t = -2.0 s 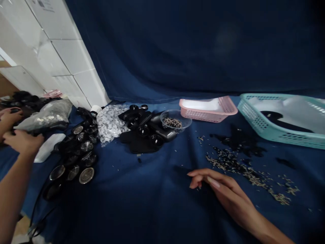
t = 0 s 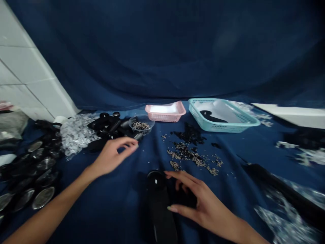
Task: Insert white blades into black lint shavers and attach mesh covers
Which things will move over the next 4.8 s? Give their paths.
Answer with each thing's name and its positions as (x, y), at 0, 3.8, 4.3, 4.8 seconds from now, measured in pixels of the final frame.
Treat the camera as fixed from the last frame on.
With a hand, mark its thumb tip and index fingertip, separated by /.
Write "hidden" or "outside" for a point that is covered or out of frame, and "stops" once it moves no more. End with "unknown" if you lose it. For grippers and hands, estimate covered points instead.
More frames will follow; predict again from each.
white blade rotor: hidden hidden (119, 100) (196, 176)
left hand: (135, 146)/(137, 143) (115, 117)/(114, 116) (117, 100)/(118, 102) (201, 180)/(186, 167)

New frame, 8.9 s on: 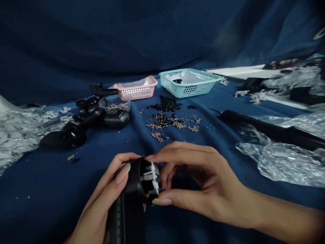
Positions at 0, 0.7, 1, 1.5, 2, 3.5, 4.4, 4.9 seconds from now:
black lint shaver body: (128, 207) (125, 207) (131, 214) (124, 211) (116, 202) (145, 208) (149, 232) (149, 232)
white blade rotor: (153, 178) (148, 174) (149, 175) (142, 170) (129, 161) (136, 168) (138, 170) (138, 170)
round metal mesh cover with black rim: hidden hidden hidden hidden hidden hidden (72, 120) (172, 134)
left hand: (134, 160)/(139, 157) (124, 173)/(122, 156) (133, 173)/(129, 157) (120, 158)/(127, 153) (131, 176)/(130, 158) unknown
right hand: (156, 203)/(146, 163) (151, 195)/(139, 164) (151, 200)/(139, 163) (164, 157)/(157, 182) (168, 140)/(159, 163) (132, 201)/(125, 162) (144, 191)/(135, 134) (198, 124)/(156, 119)

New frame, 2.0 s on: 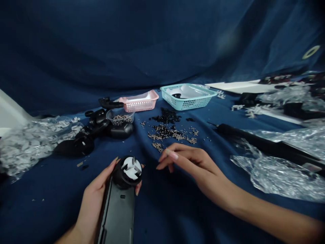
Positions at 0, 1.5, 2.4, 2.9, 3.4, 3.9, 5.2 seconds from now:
black lint shaver body: (121, 205) (145, 212) (148, 226) (148, 226) (147, 218) (122, 222) (123, 225)
white blade rotor: (132, 169) (138, 176) (140, 176) (140, 176) (140, 175) (125, 175) hidden
round metal mesh cover with black rim: hidden hidden (96, 137) (166, 148) (165, 132) (153, 153) (129, 178)
right hand: (164, 152)/(158, 172) (134, 205)/(129, 170) (145, 194)/(138, 146) (183, 143)/(155, 135) (172, 128)/(156, 117) (159, 164)/(148, 134) (131, 202)/(118, 176)

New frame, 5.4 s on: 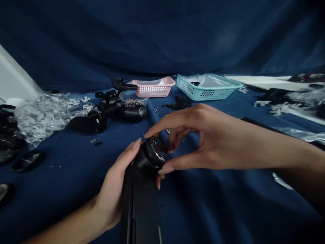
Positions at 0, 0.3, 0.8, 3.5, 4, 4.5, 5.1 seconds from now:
black lint shaver body: (143, 197) (144, 196) (145, 199) hidden (140, 191) (139, 165) (126, 165)
round metal mesh cover with black rim: (158, 151) (158, 153) (156, 152) (159, 154) (156, 156) (160, 151) (172, 184)
right hand: (161, 174)/(143, 142) (160, 176)/(143, 146) (153, 172)/(159, 158) (160, 186)/(162, 160) (140, 140)/(178, 163) (155, 110)/(160, 167) (157, 183)/(141, 144)

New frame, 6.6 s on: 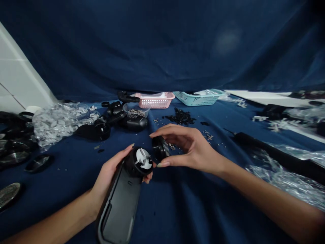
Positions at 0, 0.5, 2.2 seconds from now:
black lint shaver body: (123, 197) (133, 205) (136, 204)
round metal mesh cover with black rim: (161, 148) (154, 166) (155, 175)
left hand: (135, 145)/(151, 163) (144, 153)/(150, 158) (142, 153)/(146, 157)
right hand: (158, 170)/(150, 139) (154, 194)/(141, 154) (147, 159)/(134, 139)

